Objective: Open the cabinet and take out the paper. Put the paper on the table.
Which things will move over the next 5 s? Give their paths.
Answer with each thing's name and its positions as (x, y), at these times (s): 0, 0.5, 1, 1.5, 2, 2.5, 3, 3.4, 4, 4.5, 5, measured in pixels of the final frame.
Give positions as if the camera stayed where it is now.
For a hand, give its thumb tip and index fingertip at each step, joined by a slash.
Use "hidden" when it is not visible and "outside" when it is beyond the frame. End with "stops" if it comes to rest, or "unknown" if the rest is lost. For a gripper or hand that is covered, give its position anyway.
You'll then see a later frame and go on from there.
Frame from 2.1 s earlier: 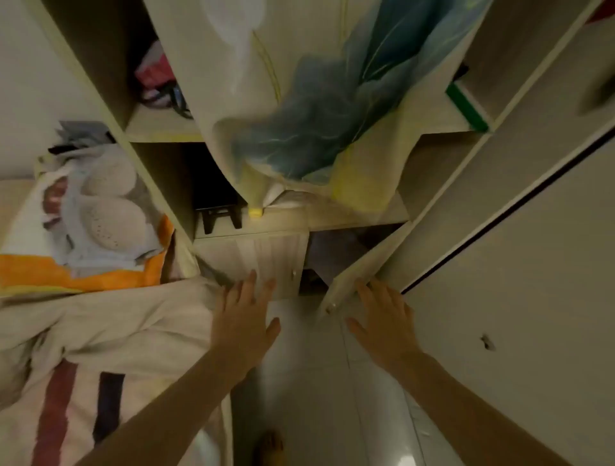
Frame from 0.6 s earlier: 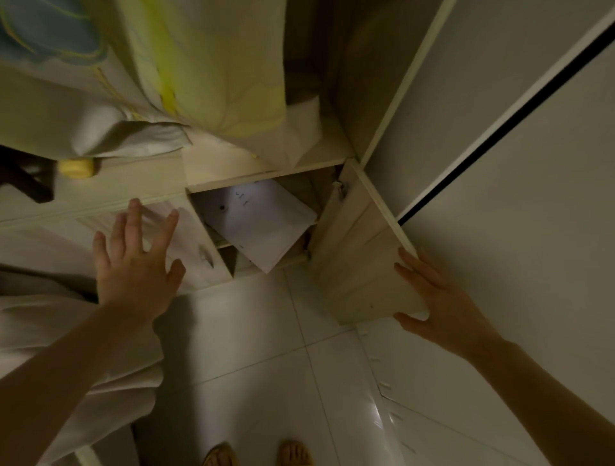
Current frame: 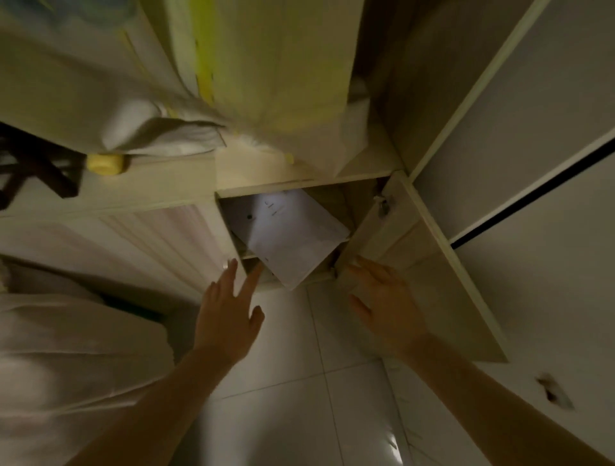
stapled white printed paper: (286, 231) (282, 232) (283, 232) (283, 251) (292, 269) (298, 311) (263, 391) hidden hidden hidden hidden
left hand: (265, 302)/(257, 257) (290, 280)/(279, 255) (292, 287)/(281, 261) (267, 310)/(268, 284) (264, 313)/(252, 281) (267, 366)/(245, 314) outside/(146, 412) unknown
right hand: (348, 300)/(344, 266) (307, 266)/(310, 242) (305, 271)/(310, 247) (309, 281)/(312, 247) (324, 290)/(328, 268) (345, 327)/(344, 298) (364, 422)/(375, 349) unknown

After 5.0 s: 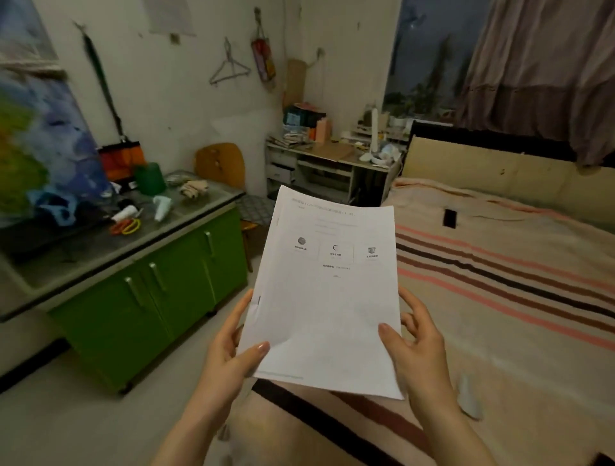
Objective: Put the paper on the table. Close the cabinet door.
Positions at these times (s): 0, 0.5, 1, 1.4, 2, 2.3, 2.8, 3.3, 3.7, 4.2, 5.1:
stapled white printed paper: (327, 291) (167, 233) (193, 187) (233, 147) (276, 127) (295, 126) (323, 120) (331, 124) (330, 134) (330, 143) (331, 136)
left hand: (277, 342)/(254, 289) (127, 271)/(114, 234) (163, 210)/(162, 188) (211, 162)/(210, 152) (260, 139)/(262, 131) (283, 139)/(282, 128) (311, 126)/(310, 125) (321, 130)/(320, 131) (320, 142)/(319, 141) (319, 150)/(317, 150) (331, 138)/(333, 137)
right hand: (379, 323)/(392, 283) (215, 261)/(227, 234) (226, 212)/(236, 195) (257, 167)/(264, 155) (289, 142)/(297, 134) (307, 139)/(313, 133) (334, 132)/(339, 127) (339, 132)/(343, 129) (336, 138)/(341, 141) (336, 150)/(341, 151) (350, 141)/(355, 139)

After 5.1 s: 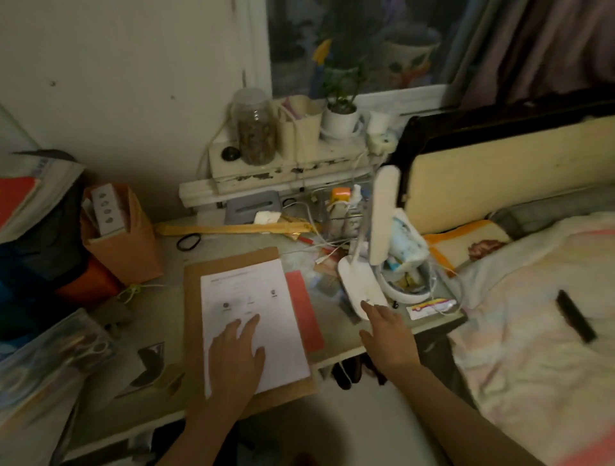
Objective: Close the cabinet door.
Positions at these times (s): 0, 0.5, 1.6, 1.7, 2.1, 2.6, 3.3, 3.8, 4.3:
left hand: (266, 342)/(255, 316) outside unknown
right hand: (362, 326)/(364, 295) outside unknown

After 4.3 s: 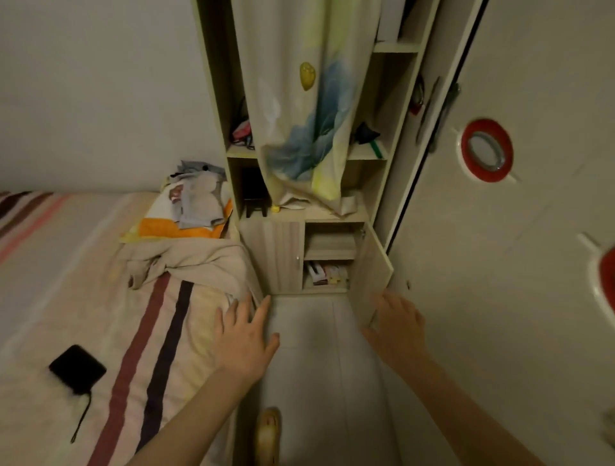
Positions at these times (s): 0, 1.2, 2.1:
light wooden cabinet door: (370, 275) (369, 270) (346, 262)
left hand: (281, 329)/(267, 293) (300, 262)/(298, 250) (287, 266)/(280, 263)
right hand: (360, 322)/(373, 290) (375, 254)/(382, 243) (324, 245)/(341, 240)

